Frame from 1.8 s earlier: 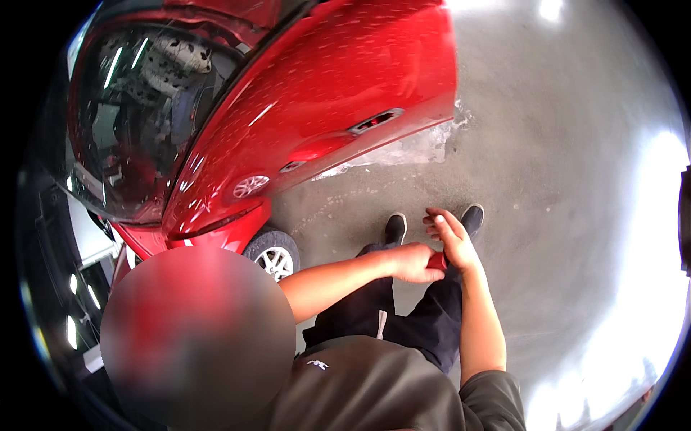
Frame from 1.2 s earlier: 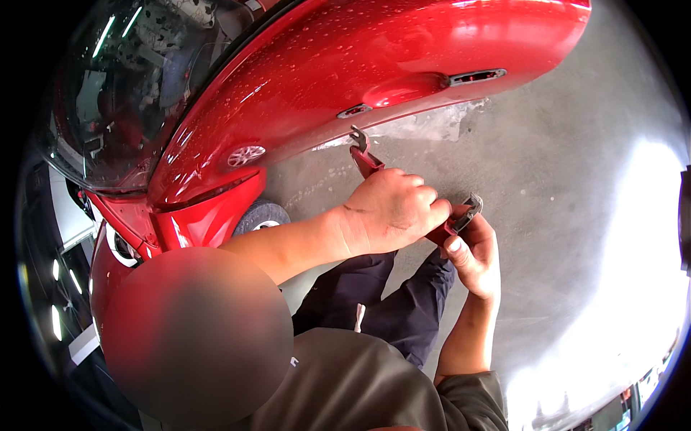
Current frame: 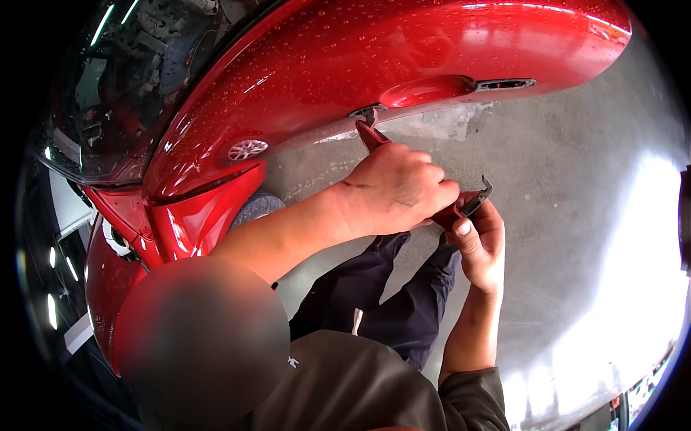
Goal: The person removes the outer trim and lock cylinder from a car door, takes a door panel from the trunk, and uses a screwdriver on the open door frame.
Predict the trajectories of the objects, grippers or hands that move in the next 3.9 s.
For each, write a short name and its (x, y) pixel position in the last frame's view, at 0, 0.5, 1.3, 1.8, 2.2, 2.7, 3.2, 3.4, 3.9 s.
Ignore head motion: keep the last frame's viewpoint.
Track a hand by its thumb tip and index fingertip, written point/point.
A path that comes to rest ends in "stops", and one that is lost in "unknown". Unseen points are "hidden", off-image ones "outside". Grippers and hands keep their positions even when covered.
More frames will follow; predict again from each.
red car door handle: (410, 181) (415, 163) (427, 110) (425, 107) (421, 105) (422, 112) (425, 104) (424, 104) (420, 98)
red car door: (281, 70) (281, 70) (281, 70) (281, 70) (281, 70) (281, 70) (305, 37) (313, 29) (327, 21)
left hand: (433, 210)/(428, 196) (439, 198)/(442, 179) (461, 130)/(459, 113) (452, 125)/(444, 103) (446, 125)/(444, 99) (457, 132)/(454, 107) (467, 119)/(449, 106) (465, 119)/(441, 108) (455, 105)/(441, 98)
right hand: (457, 225)/(452, 206) (477, 197)/(461, 184) (499, 115)/(476, 108) (579, 126)/(556, 126) (571, 103)/(543, 130) (529, 98)/(510, 102) (566, 100)/(572, 84) (566, 101)/(572, 83) (559, 112)/(526, 135)

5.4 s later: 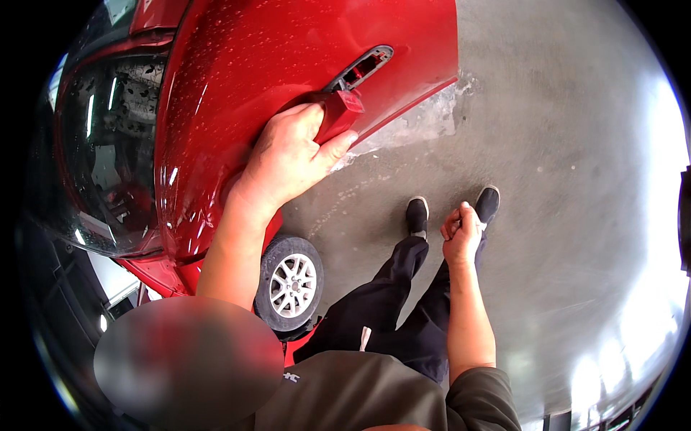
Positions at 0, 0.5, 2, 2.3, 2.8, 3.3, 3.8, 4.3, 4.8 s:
red car door handle: (308, 135) (310, 127) (300, 140) (322, 117) hidden hidden hidden hidden hidden
red car door: (216, 108) (209, 100) (222, 99) (227, 73) (323, 83) (250, 142) stops
left hand: (356, 138)/(344, 116) (342, 129)/(335, 118) (324, 153)/(314, 132) (350, 136)/(329, 119) (360, 142)/(350, 125) outside/(428, 5) outside outside outside
right hand: (466, 203)/(459, 218) (464, 216)/(456, 229) (586, 225)/(581, 240) (628, 179)/(622, 197) (668, 147)/(662, 158) unknown

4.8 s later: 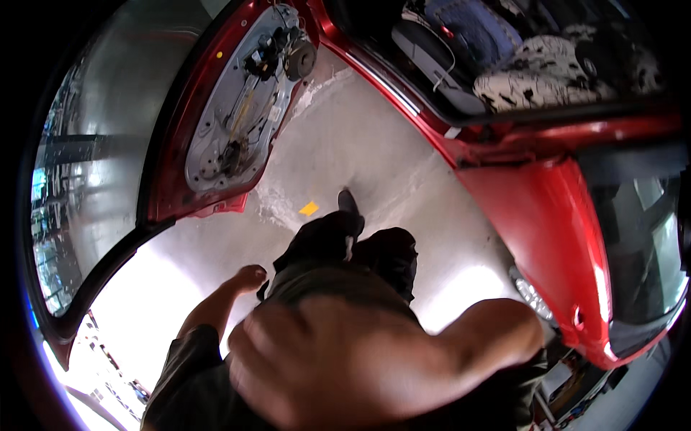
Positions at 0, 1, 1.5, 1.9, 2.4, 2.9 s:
lock cylinder with red cap: hidden hidden (395, 24) (259, 176) (215, 315) (264, 274)
left hand: (256, 283)/(259, 281) (316, 304)/(321, 305) (322, 282)/(326, 282) (275, 264)/(281, 247) (172, 390)/(160, 366) unknown
right hand: (278, 345)/(274, 337) (437, 30)/(447, 34) (407, 26)/(398, 21) (293, 195)/(242, 147) (219, 325)/(205, 298) (262, 284)/(250, 262)

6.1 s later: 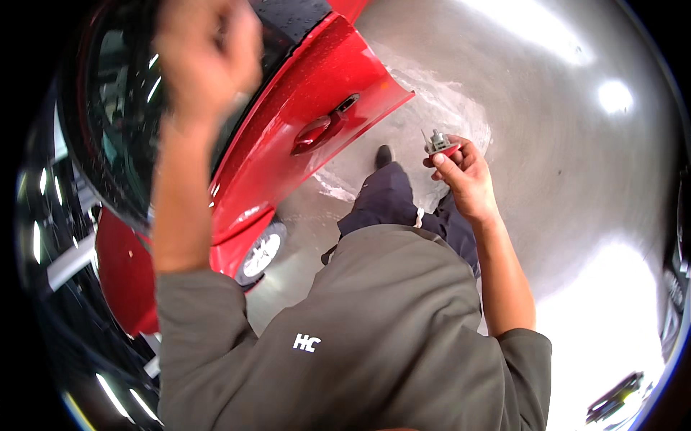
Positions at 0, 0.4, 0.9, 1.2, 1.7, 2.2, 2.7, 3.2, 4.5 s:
red car door handle: (316, 134) (316, 134) (341, 134) (343, 143) (339, 147) (335, 139) (330, 134) (326, 131) (313, 124)
lock cylinder with red cap: (439, 147) (391, 138) (358, 121) (350, 121) stops
left hand: (272, 41)/(276, 21) (328, 166)/(323, 131) (326, 140)/(326, 132) (326, 140)/(328, 131) (325, 142)/(327, 126) (328, 144)/(325, 128) stops
right hand: (434, 155)/(437, 139) (391, 142)/(398, 129) (358, 130)/(363, 120) (350, 132)/(356, 122) (346, 130)/(352, 123) (343, 123)/(352, 115) stops

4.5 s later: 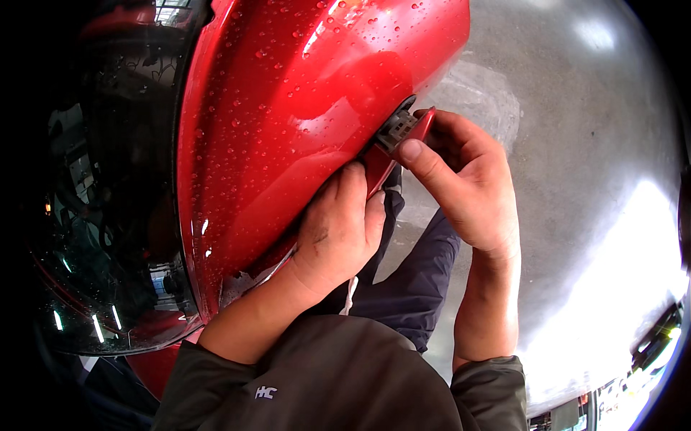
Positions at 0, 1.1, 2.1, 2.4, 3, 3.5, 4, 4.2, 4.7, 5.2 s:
red car door handle: (362, 192) (369, 190) (363, 191) (360, 192) (355, 192) (379, 136) (343, 167) (341, 178) (335, 197) hidden
red car door: (227, 172) (227, 172) (227, 172) (227, 172) (227, 172) (227, 172) (204, 164) (209, 192) (196, 220) (231, 281)
lock cylinder with red cap: (408, 131) (411, 129) (410, 127) (407, 127) (406, 119) (412, 68) hidden hidden hidden hidden
left hand: (376, 195)/(361, 158) (377, 195)/(364, 164) (375, 194)/(361, 157) (373, 198)/(360, 161) (371, 203)/(358, 171) (389, 152)/(369, 125) (399, 143)/(358, 136) (383, 146)/(345, 135) (386, 160)/(334, 174) (473, 170)/(446, 178)
right hand: (407, 144)/(412, 123) (409, 138)/(411, 120) (408, 138)/(415, 119) (405, 137)/(411, 119) (396, 133)/(410, 131) (473, 33)/(483, 27) outside outside outside/(421, 14) (576, 78)/(523, 137)

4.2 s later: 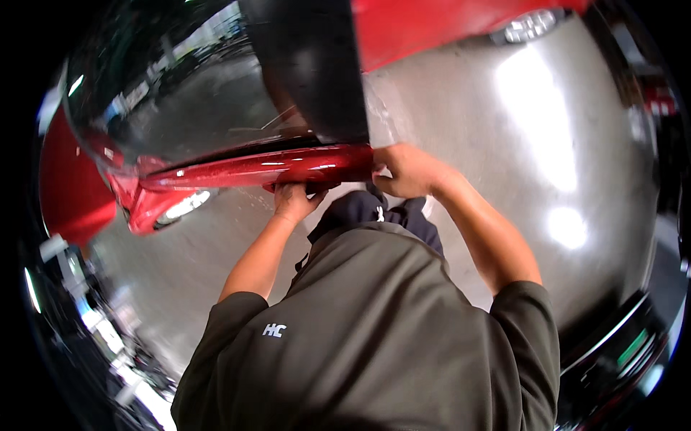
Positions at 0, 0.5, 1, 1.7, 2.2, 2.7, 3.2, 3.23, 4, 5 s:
red car door handle: (294, 184) (275, 196) hidden hidden hidden hidden hidden hidden (290, 255) (290, 255)
red car door: (254, 162) (241, 165) (231, 198) (245, 203) (271, 230) (274, 228) (259, 227) (253, 229) (248, 195) (289, 200)
teal-handled screwdriver: hidden hidden hidden hidden hidden (273, 39) (267, 97) (273, 103) (389, 96) (410, 198)
left hand: (322, 191)/(313, 172) (317, 199)/(294, 185) (346, 232)/(335, 225) (351, 280)/(343, 280) (398, 295)/(394, 299) (396, 285)/(391, 288) (370, 279)/(362, 277) (366, 279)/(359, 277) (337, 229)/(336, 232) (370, 227)/(354, 228)
right hand: (381, 180)/(374, 169) (375, 179)/(370, 177) (394, 237)/(364, 237) (305, 104)/(303, 103) (263, 46)/(262, 34) (272, 45)/(279, 38) (268, 111)/(270, 106) (275, 116)/(276, 111) (400, 120)/(393, 112) (403, 209)/(375, 199)

